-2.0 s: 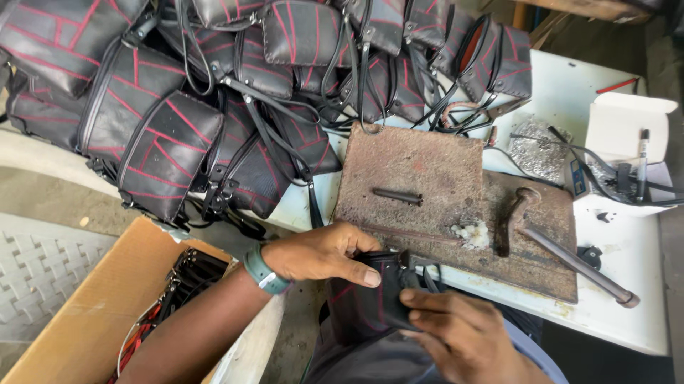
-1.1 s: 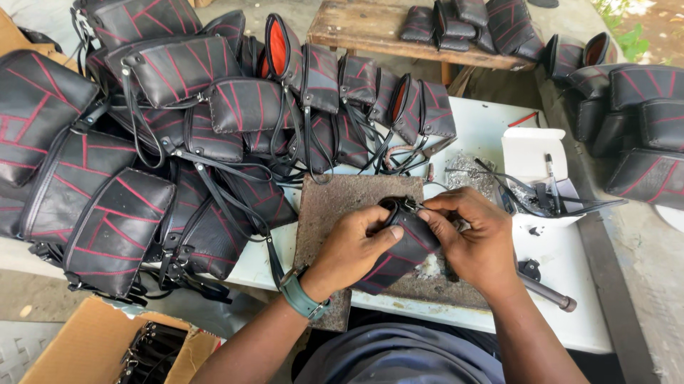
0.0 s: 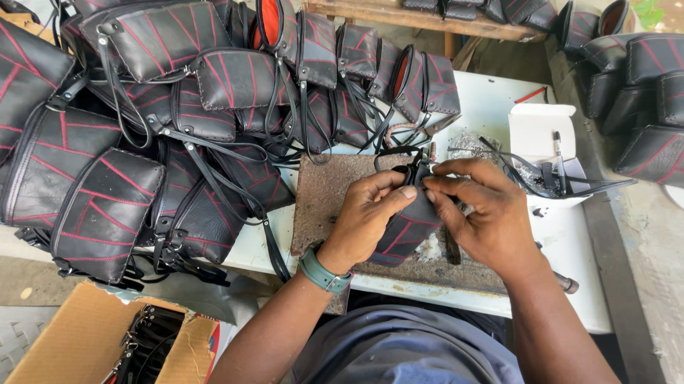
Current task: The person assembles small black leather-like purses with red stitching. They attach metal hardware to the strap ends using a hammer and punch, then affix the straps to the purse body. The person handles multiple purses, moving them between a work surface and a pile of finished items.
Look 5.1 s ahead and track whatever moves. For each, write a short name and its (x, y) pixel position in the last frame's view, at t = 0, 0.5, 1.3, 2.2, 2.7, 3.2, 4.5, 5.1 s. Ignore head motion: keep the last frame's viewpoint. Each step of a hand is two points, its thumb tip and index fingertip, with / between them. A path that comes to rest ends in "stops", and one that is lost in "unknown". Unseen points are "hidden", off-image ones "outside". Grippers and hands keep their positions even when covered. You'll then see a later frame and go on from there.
black purse with red stitching and wrist strap: (406, 222) (410, 230) (401, 180) (378, 165) (378, 172) (367, 183) (424, 220) (421, 222)
left hand: (412, 192)/(418, 189) (413, 197)/(412, 201) (384, 159)/(382, 164) (352, 144)/(352, 153) (351, 150)/(346, 163) (343, 161)/(339, 172) (422, 217)/(409, 228) (436, 237)/(432, 231)
right hand: (431, 196)/(430, 180) (429, 210)/(431, 195) (392, 333)/(385, 301) outside/(416, 379) (408, 334)/(394, 321) (380, 313)/(372, 312) (435, 236)/(441, 223) (440, 241)/(457, 231)

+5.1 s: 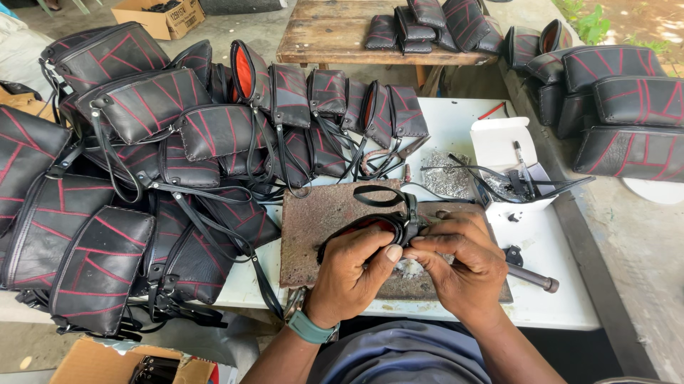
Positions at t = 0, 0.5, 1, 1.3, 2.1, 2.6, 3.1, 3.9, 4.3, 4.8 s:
black purse with red stitching and wrist strap: (385, 237) (388, 245) (405, 268) (413, 261) (308, 356) (302, 347) (307, 333) (310, 331) (320, 329) (325, 320)
short metal punch: (325, 250) (325, 250) (325, 250) (325, 250) (325, 250) (325, 250) (325, 250) (287, 296) (293, 306) (306, 303)
metal claw hammer: (517, 272) (517, 272) (517, 272) (517, 272) (517, 272) (517, 272) (517, 272) (517, 272) (517, 272) (496, 211)
left hand: (398, 249)/(395, 244) (394, 266)/(390, 260) (398, 247)/(397, 251) (400, 245)/(400, 246) (313, 319)/(322, 320) (305, 330)/(301, 322) (329, 293)/(319, 272) (313, 306)/(308, 296) (315, 312)/(313, 297) (322, 307)/(317, 288)
right hand: (405, 252)/(418, 241) (406, 263)/(414, 223) (414, 258)/(419, 211) (413, 258)/(426, 212) outside/(322, 361) (308, 373)/(301, 365) (331, 348)/(321, 331) (332, 349)/(320, 331) (373, 318)/(373, 296) (478, 221)/(486, 223)

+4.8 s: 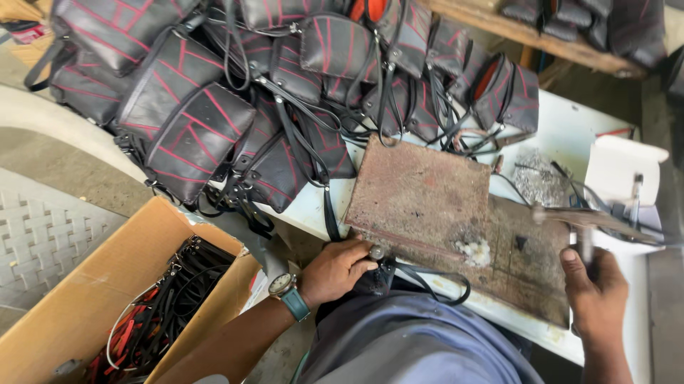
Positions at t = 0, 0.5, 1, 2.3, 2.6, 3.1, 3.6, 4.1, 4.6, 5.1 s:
black purse with red stitching and wrist strap: (372, 277) (373, 278) (375, 281) (369, 287) (368, 278) (359, 288) (358, 276) (356, 278) (367, 279) (366, 286)
short metal punch: (376, 254) (378, 257) (379, 256) (372, 261) (349, 250) (340, 252) (335, 233) (375, 271) (389, 247) (392, 263)
metal claw hammer: (586, 245) (520, 205) (513, 229) (488, 241) (541, 263) (546, 276) (546, 276) (546, 276) (546, 276) (540, 274)
left hand: (374, 265)/(373, 245) (375, 264)/(377, 249) (371, 265)/(369, 256) (372, 267)/(373, 253) (362, 256)/(358, 246) (340, 253)/(341, 249) (341, 247)/(337, 245) (366, 285)/(366, 280) (388, 264)/(385, 257) (386, 275)/(386, 259)
right hand: (566, 247)/(572, 252) (515, 221)/(523, 209) (506, 239)/(511, 224) (479, 245)/(485, 234) (530, 264)/(535, 238) (402, 251)/(406, 221) (420, 298)/(386, 269) (403, 303)/(385, 273) (434, 291)/(424, 261) (526, 278)/(539, 260)

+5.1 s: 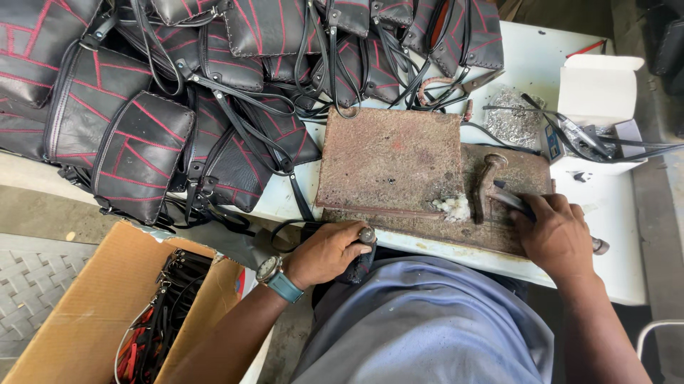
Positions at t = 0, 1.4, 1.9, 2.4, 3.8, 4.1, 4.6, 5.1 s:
black purse with red stitching and wrist strap: (353, 261) (351, 256) (359, 260) (356, 247) (467, 162) (457, 196) (425, 203) (420, 198)
short metal punch: (367, 237) (349, 216) (379, 226) (525, 154) hidden hidden (600, 187) (600, 187)
metal claw hammer: (528, 210) (521, 213) (629, 232) stops
left hand: (370, 246)/(368, 230) (366, 228)/(363, 219) (368, 240)/(366, 219) (357, 234)/(348, 218) (481, 143)/(466, 107) (472, 167)/(462, 123) (462, 178)/(451, 143) (445, 168)/(429, 144)
right hand: (515, 217)/(526, 196) (516, 219)/(515, 194) (363, 235)/(357, 214) (463, 178)/(479, 174) (457, 210)/(478, 167) (575, 178)/(515, 134) (483, 183)/(472, 145) (505, 101)/(491, 92)

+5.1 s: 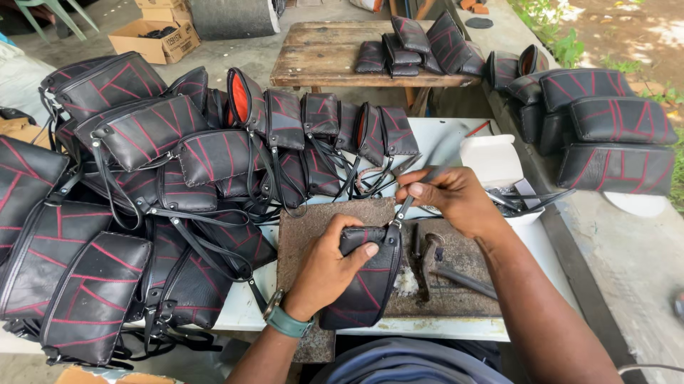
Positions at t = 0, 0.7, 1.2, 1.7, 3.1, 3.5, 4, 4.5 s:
black purse with red stitching and wrist strap: (361, 275) (322, 270) (351, 236) (354, 255) (386, 227) (423, 207) (440, 246) (211, 87)
left hand: (374, 247)/(359, 228) (312, 225)/(339, 215) (267, 217)/(287, 203) (304, 215)/(329, 201) (319, 200)/(334, 185) (366, 246)/(354, 226) (382, 287)/(384, 237) (207, 95)/(187, 91)
right hand: (406, 187)/(396, 180) (412, 273)/(396, 243) (395, 271)/(399, 238) (403, 303)/(420, 257) (409, 261)/(420, 236) (445, 236)/(457, 213) (476, 253)/(478, 225) (448, 249)/(452, 225)

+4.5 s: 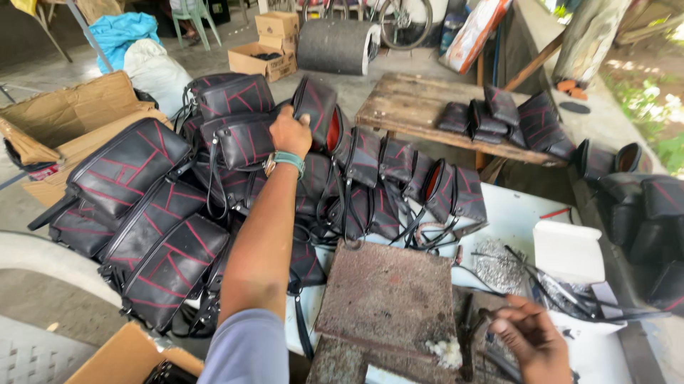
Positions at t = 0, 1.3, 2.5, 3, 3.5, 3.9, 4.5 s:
black purse with red stitching: (664, 198) outside (511, 284) (493, 285) (482, 280) (493, 284) (492, 288)
small black leather tab: hidden hidden hidden hidden (587, 253) (479, 298) (479, 299)
left hand: (308, 114)/(293, 107) (551, 279)/(541, 263) (456, 283)/(438, 282) (445, 295)/(431, 300) (439, 278)/(446, 280) (449, 254)/(457, 277) (456, 255)/(462, 281)
right hand: (499, 325)/(509, 301) (655, 234)/outside (499, 302)/(503, 267) (564, 272)/(563, 265) (587, 250)/(595, 233) (492, 286)/(488, 279) (493, 289)/(491, 282)

